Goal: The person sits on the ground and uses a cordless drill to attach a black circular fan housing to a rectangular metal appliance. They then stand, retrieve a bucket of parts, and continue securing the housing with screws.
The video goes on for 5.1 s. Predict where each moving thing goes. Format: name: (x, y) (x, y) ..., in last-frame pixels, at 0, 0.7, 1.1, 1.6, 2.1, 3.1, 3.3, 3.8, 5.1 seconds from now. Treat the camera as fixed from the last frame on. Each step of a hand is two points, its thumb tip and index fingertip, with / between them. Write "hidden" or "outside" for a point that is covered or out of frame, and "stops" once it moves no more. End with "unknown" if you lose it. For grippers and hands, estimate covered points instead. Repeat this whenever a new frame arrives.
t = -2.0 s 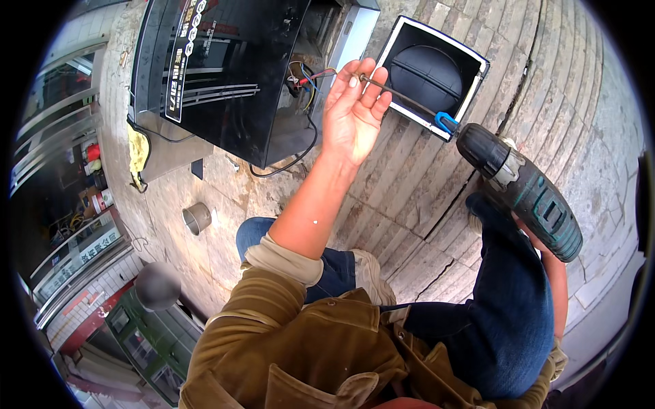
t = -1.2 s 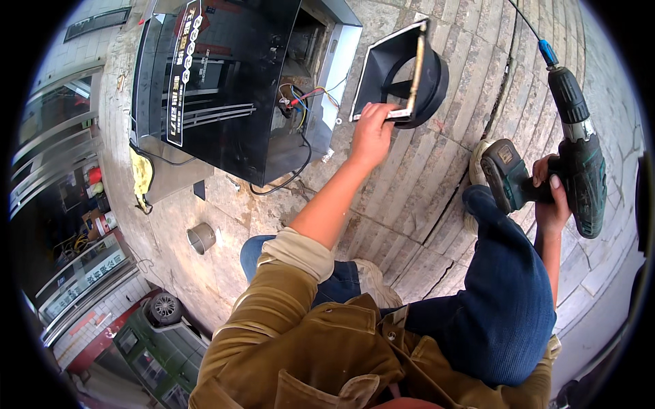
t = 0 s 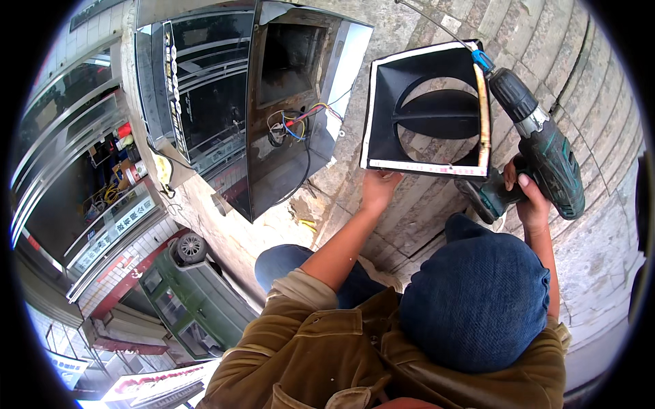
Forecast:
teal and black cordless drill: (540, 146) (524, 127) (499, 108) (510, 126) (561, 141) (585, 159) (578, 151) (555, 122) (586, 175)
black circular fan housing: (430, 110) (418, 114) (397, 109) (404, 115) (399, 138) stops
left hand: (400, 171)/(383, 157) (422, 204)/(381, 173) (398, 169)/(376, 144) (394, 167)/(384, 158) (342, 201)/(340, 194) (490, 41)/(488, 41) outside outside/(404, 1) (438, 66)/(437, 58)
right hand: (522, 178)/(515, 157) (506, 165)/(494, 139) (483, 157)/(467, 134) (492, 165)/(482, 147) (536, 172)/(526, 146) (564, 177)/(557, 161) (560, 169)/(550, 154) (544, 146)/(533, 144) (561, 196)/(556, 162)

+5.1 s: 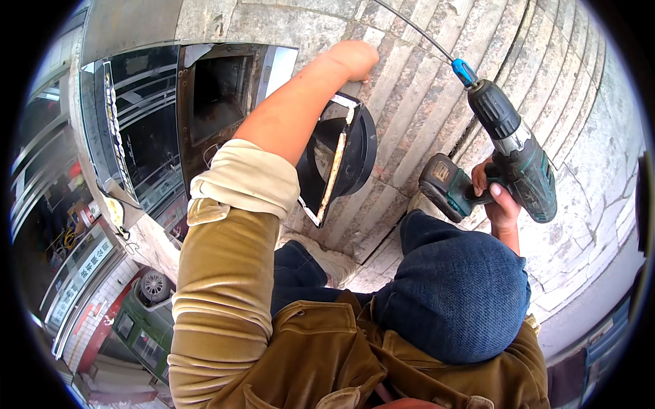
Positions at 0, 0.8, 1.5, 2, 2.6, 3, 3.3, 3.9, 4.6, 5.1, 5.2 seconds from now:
teal and black cordless drill: (520, 161) (516, 154) (492, 156) (486, 152) (480, 141) (484, 152) (481, 149) (482, 149) (462, 144) (422, 127) (421, 128)
black circular fan housing: (338, 153) (338, 153) (338, 153) (338, 153) (312, 147) (270, 144) (278, 142) (257, 140) (263, 118) (253, 125) (254, 124)
small screw with washer: hidden hidden (320, 20) (325, 27) (315, 13) (312, 19) (311, 25) (310, 38) (309, 50) (273, 60) (273, 60)
left hand: (363, 79)/(362, 70) (362, 73)/(358, 70) (316, 22)/(315, 12) (326, 37)/(320, 23) (311, 204)/(303, 182) (240, 183)/(218, 164) (274, 205)/(247, 182) (267, 210)/(226, 197) (278, 156)/(279, 152) (268, 160)/(270, 155) (269, 159)/(270, 154)
right hand: (494, 186)/(486, 154) (492, 180)/(484, 149) (469, 181)/(465, 154) (463, 179)/(459, 154) (458, 173)/(450, 145) (459, 181)/(451, 154) (458, 181)/(451, 153) (460, 181)/(452, 155) (442, 173)/(435, 156) (408, 153)/(406, 152) (408, 153)/(405, 151)

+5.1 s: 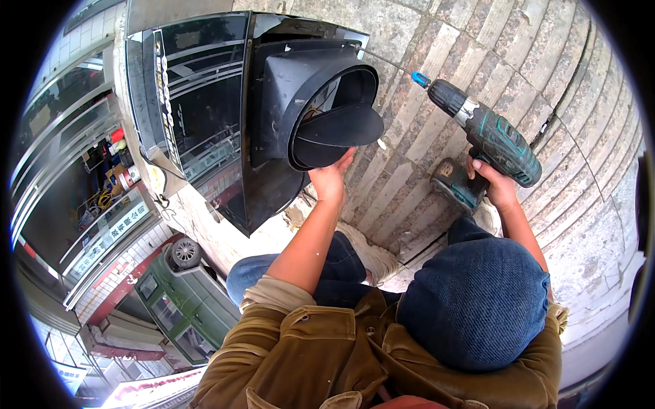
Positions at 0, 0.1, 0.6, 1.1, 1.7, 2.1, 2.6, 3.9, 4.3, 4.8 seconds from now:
teal and black cordless drill: (490, 136) (490, 136) (484, 132) (469, 98) (448, 104) (441, 95) (441, 93) (438, 83) (513, 124) (481, 158)
black circular fan housing: (315, 107) (316, 107) (316, 106) (311, 90) (309, 91) (309, 84) (310, 79) (304, 82) (314, 113) (314, 113)
small screw with washer: (344, 43) (344, 43) (348, 46) (334, 33) hidden hidden hidden hidden hidden hidden
left hand: (329, 146)/(331, 140) (330, 145)/(331, 140) (328, 146)/(334, 141) (324, 132)/(329, 126) (317, 132)/(317, 129) (318, 122)/(320, 120) (321, 119)/(326, 118) (320, 119)/(324, 118) (365, 221)/(365, 209) (316, 222)/(317, 216)
right hand: (475, 160)/(472, 159) (474, 160)/(471, 158) (466, 157)/(464, 156) (457, 128)/(457, 136) (434, 131)/(434, 138) (428, 120)/(426, 129) (426, 117)/(426, 128) (429, 109)/(421, 98) (504, 149)/(491, 131) (479, 203)/(464, 165)

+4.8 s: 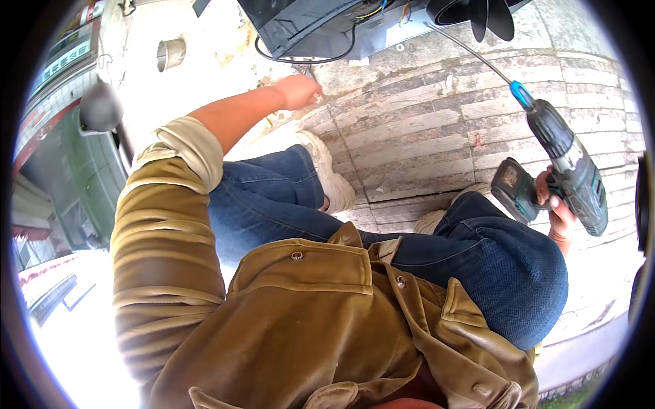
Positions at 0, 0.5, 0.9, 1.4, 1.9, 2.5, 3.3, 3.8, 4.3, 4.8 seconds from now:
teal and black cordless drill: (573, 174) (543, 162) (539, 158) (541, 161) (539, 158) (538, 165) (528, 155) (512, 141) (496, 125) (476, 127)
small screw with washer: hidden hidden (413, 56) (420, 54) (408, 50) (419, 39) (420, 33) (420, 13) outside outside
left hand: (312, 100)/(316, 96) (386, 81)/(384, 75) (412, 58)/(419, 60) (416, 51)/(422, 52) (406, 53)/(408, 47) (416, 39)/(419, 37) (419, 31)/(420, 27) (420, 19)/(417, 6) outside outside
right hand: (554, 200)/(549, 164) (523, 191)/(523, 162) (525, 185)/(523, 165) (525, 186)/(522, 168) (523, 181)/(520, 162) (521, 185)/(519, 165) (509, 174)/(508, 169) (492, 163)/(491, 154) (473, 138)/(472, 131) (457, 138)/(463, 123)

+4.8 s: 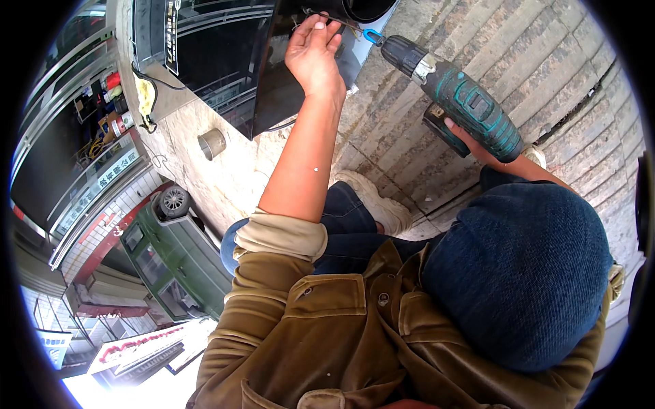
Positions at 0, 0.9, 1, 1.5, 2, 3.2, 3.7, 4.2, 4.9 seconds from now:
teal and black cordless drill: (457, 98) (430, 110) (428, 110) (414, 125) (420, 124) (429, 122) (403, 132) (408, 128) (410, 130)
left hand: (320, 22)/(320, 17) (310, 21)/(305, 18) (317, 20)/(316, 17) (345, 105)/(344, 85) (250, 49)/(239, 24) (241, 50)/(245, 18) (237, 53)/(235, 17) stops
right hand: (446, 121)/(444, 103) (441, 118)/(436, 89) (440, 119)/(434, 90) (436, 124)/(426, 104) (438, 123)/(425, 100) (400, 154)/(397, 128) (381, 161)/(370, 135) (387, 156)/(375, 131) (386, 156)/(381, 137)

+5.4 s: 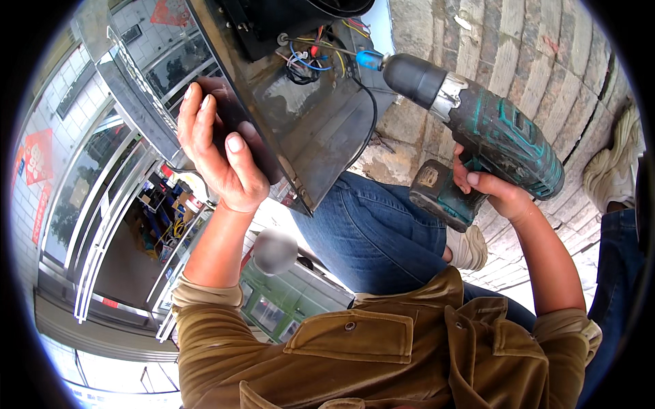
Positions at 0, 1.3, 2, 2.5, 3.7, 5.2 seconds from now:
teal and black cordless drill: (489, 133) (515, 60) (517, 57) (516, 77) (529, 107) (544, 120)
small screw with washer: (283, 39) (280, 42) (279, 45) (283, 39) (294, 55) (310, 51)
bundle of colored wires: (315, 53) (322, 35) (351, 51) (372, 52) stops
left hand: (233, 136)/(208, 97) (322, 43)/(285, 45) (412, 147)/(406, 139) (283, 48)/(295, 32) (299, 57)/(283, 50) (301, 56)/(300, 43)
right hand: (472, 177)/(457, 150) (530, 105)/(488, 86) (530, 104)/(490, 83) (518, 124)/(481, 96) (526, 156)/(500, 122) (537, 170)/(511, 133)

